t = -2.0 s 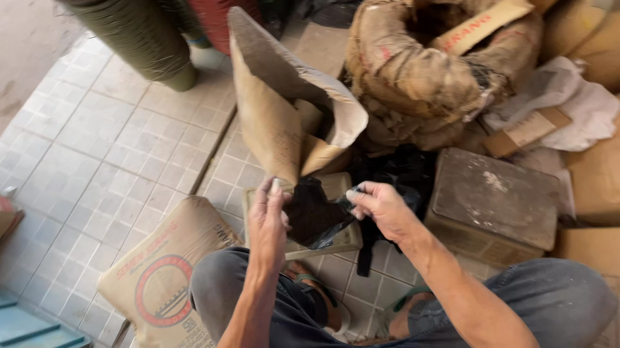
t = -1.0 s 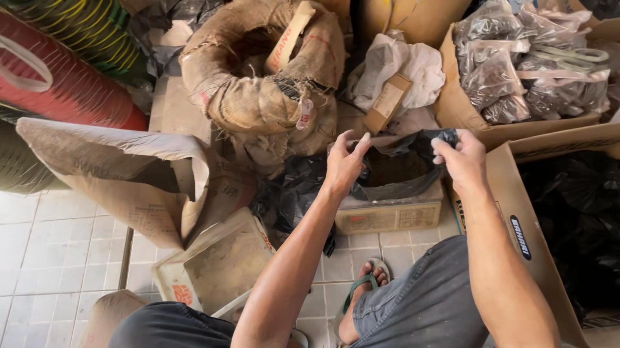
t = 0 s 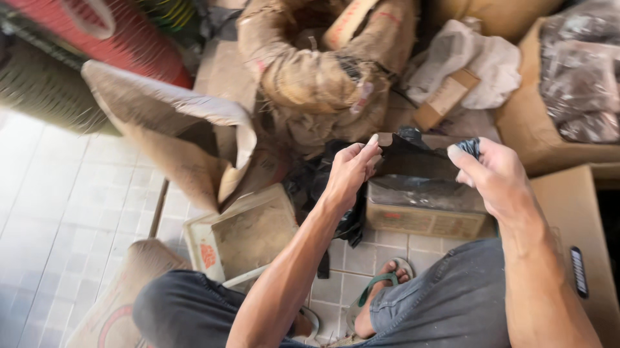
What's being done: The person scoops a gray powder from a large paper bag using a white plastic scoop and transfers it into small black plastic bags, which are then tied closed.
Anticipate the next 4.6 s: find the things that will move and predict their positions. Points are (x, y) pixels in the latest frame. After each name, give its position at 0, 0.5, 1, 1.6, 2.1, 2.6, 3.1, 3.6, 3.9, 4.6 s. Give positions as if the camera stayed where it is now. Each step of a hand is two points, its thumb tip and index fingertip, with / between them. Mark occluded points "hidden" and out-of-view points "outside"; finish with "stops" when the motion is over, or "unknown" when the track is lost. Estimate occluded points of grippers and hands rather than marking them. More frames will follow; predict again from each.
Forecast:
small black plastic bag: (418, 172) (254, 225) (236, 235) stops
white plastic scoop: (236, 133) (236, 133) (236, 133) (236, 133) (226, 130) (226, 139) (226, 147) (227, 156) (232, 160) (244, 132)
large open paper sack: (179, 140) (179, 140) (179, 140) (189, 129) (197, 133) (208, 132) (216, 133) (217, 133) (219, 133) (207, 126)
left hand: (379, 146)/(379, 161) (166, 201)/(204, 208) (187, 236)/(198, 250) (192, 177)/(188, 160) (205, 211)/(193, 193) (186, 215)/(187, 218) (194, 209)/(194, 212) (198, 214)/(197, 214) (196, 215)/(198, 216) (177, 204)/(178, 199)
right hand: (453, 154)/(461, 170) (292, 202)/(283, 198) (248, 232)/(257, 235) (236, 174)/(232, 167) (211, 140)/(218, 123) (197, 131)/(203, 116) (186, 145)/(195, 141) (218, 165)/(212, 152) (226, 162)/(231, 150) (252, 136)/(257, 123)

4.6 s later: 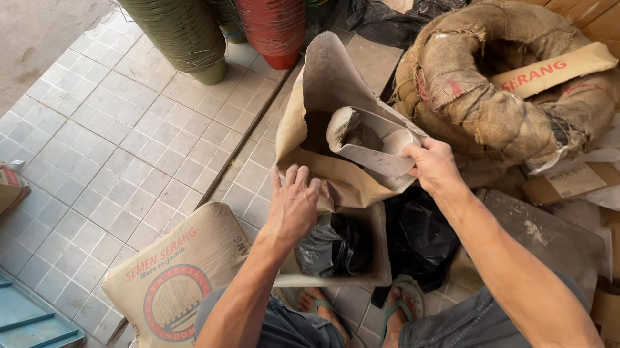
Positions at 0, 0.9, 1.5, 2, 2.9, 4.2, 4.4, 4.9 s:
small black plastic bag: (334, 246) (336, 252) (325, 265) (321, 256) (339, 249) (345, 236) stops
white plastic scoop: (373, 145) (381, 216) (342, 252) (351, 239) (399, 172) (349, 176) (365, 151) (360, 158)
left hand: (316, 203)/(314, 197) (298, 232)/(300, 239) (297, 236)/(300, 243) (300, 242)/(302, 250) (319, 232)/(313, 235) (321, 190)/(330, 203) (311, 191)/(320, 199) (313, 191)/(322, 198)
right hand: (404, 159)/(407, 145) (418, 239)/(416, 221) (362, 268)/(369, 251) (345, 256)/(344, 248) (410, 206)/(443, 188) (362, 195)/(375, 183) (377, 170)/(395, 155) (358, 185)/(365, 169)

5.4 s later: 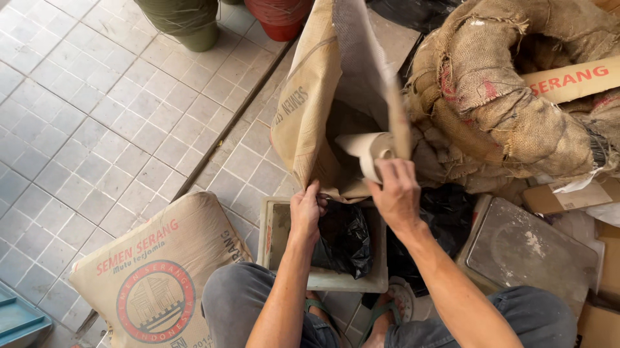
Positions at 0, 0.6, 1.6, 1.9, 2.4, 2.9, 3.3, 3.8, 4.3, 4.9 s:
small black plastic bag: (344, 240) (344, 240) (344, 240) (344, 240) (344, 240) (344, 240) (344, 240) (344, 240) (340, 245) (331, 241)
white plastic scoop: (368, 153) (356, 163) (358, 152) (359, 139) (362, 127) (358, 138) (355, 147) (404, 148) (414, 228) (346, 243)
large open paper sack: (339, 106) (353, 104) (356, 105) (356, 105) (352, 114) (343, 119) (342, 114) (350, 130) (355, 145) (355, 145)
left hand: (318, 185)/(327, 199) (321, 184)/(329, 201) (325, 189)/(327, 207) (321, 198)/(321, 215) (305, 188)/(304, 213) (305, 190)/(304, 213) (307, 186)/(307, 212) (316, 187)/(315, 207) (297, 210)/(304, 217) (301, 220)/(308, 223)
right hand: (369, 184)/(377, 169) (364, 200)/(368, 184) (357, 188)/(375, 169) (361, 174)/(371, 154) (362, 160)/(368, 135) (336, 163)/(339, 147) (354, 155)/(363, 147) (421, 171)/(435, 163) (446, 257)/(459, 244) (346, 275)/(352, 257)

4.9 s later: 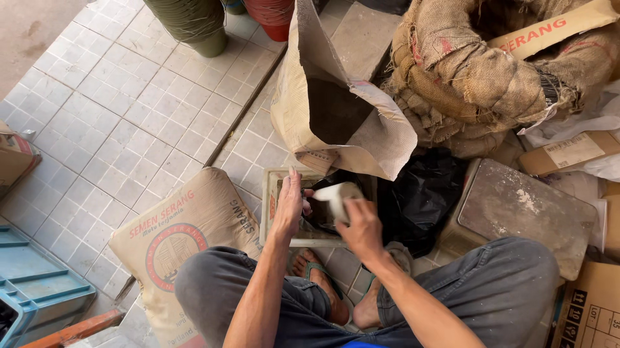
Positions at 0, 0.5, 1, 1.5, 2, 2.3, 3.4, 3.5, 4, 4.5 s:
small black plastic bag: (327, 201) (339, 207) (326, 205) (346, 209) (432, 214) (548, 211) (570, 229) (575, 231) (576, 229) (567, 220)
white plastic scoop: (339, 199) (389, 207) (421, 218) (450, 228) (543, 241) outside outside outside outside outside
left hand: (295, 175)/(304, 183) (329, 184)/(327, 190) (355, 201)/(348, 211) (348, 192)/(337, 192) (474, 165)/(466, 164) outside outside/(606, 190) outside/(607, 187) outside/(599, 183) (609, 215)/(582, 193)
right hand: (341, 228)/(345, 210) (397, 223)/(417, 218) (432, 236)/(447, 239) (462, 250)/(473, 253) (559, 273)/(566, 279) outside outside outside outside outside

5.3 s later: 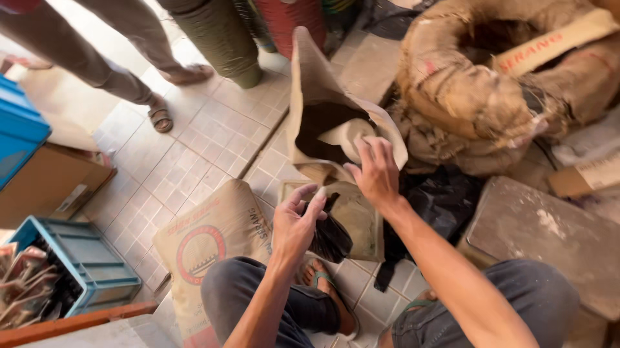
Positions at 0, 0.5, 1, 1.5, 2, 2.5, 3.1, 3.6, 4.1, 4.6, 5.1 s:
small black plastic bag: (327, 235) (328, 217) (324, 223) (313, 220) (329, 257) (338, 232) (334, 237) (328, 231) (328, 225) stops
left hand: (327, 197)/(320, 191) (327, 203)/(323, 200) (312, 232)/(308, 238) (289, 178)/(287, 196) (326, 186)/(334, 207) (336, 195)/(325, 225) (325, 237)/(322, 234) (329, 225)/(318, 224) (316, 207)/(310, 212) (308, 201)/(305, 210) (318, 195)/(314, 201)
right hand: (344, 168)/(356, 143) (324, 227)/(330, 232) (346, 224)/(347, 231) (335, 229)/(348, 236) (309, 221)/(326, 230) (335, 209)/(332, 218) (332, 215)/(330, 225) (333, 231)/(332, 221) (340, 244)/(347, 246) (370, 254)/(378, 260) (360, 256)/(374, 262)

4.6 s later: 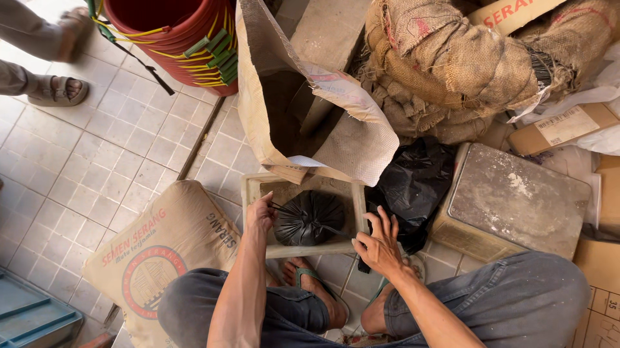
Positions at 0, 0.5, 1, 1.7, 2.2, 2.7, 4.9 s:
small black plastic bag: (310, 218) (310, 218) (305, 222) (306, 213) (309, 216) (308, 216) outside
left hand: (276, 192)/(273, 202) (290, 187)/(285, 194) (314, 219)/(315, 207) (318, 216)/(317, 223) (279, 221)/(280, 226) (271, 218)/(273, 222) unknown
right hand: (356, 242)/(364, 248) (346, 247)/(361, 250) (308, 224)/(310, 221) (308, 213)/(307, 221) (341, 212)/(343, 203) (344, 212)/(341, 207) outside

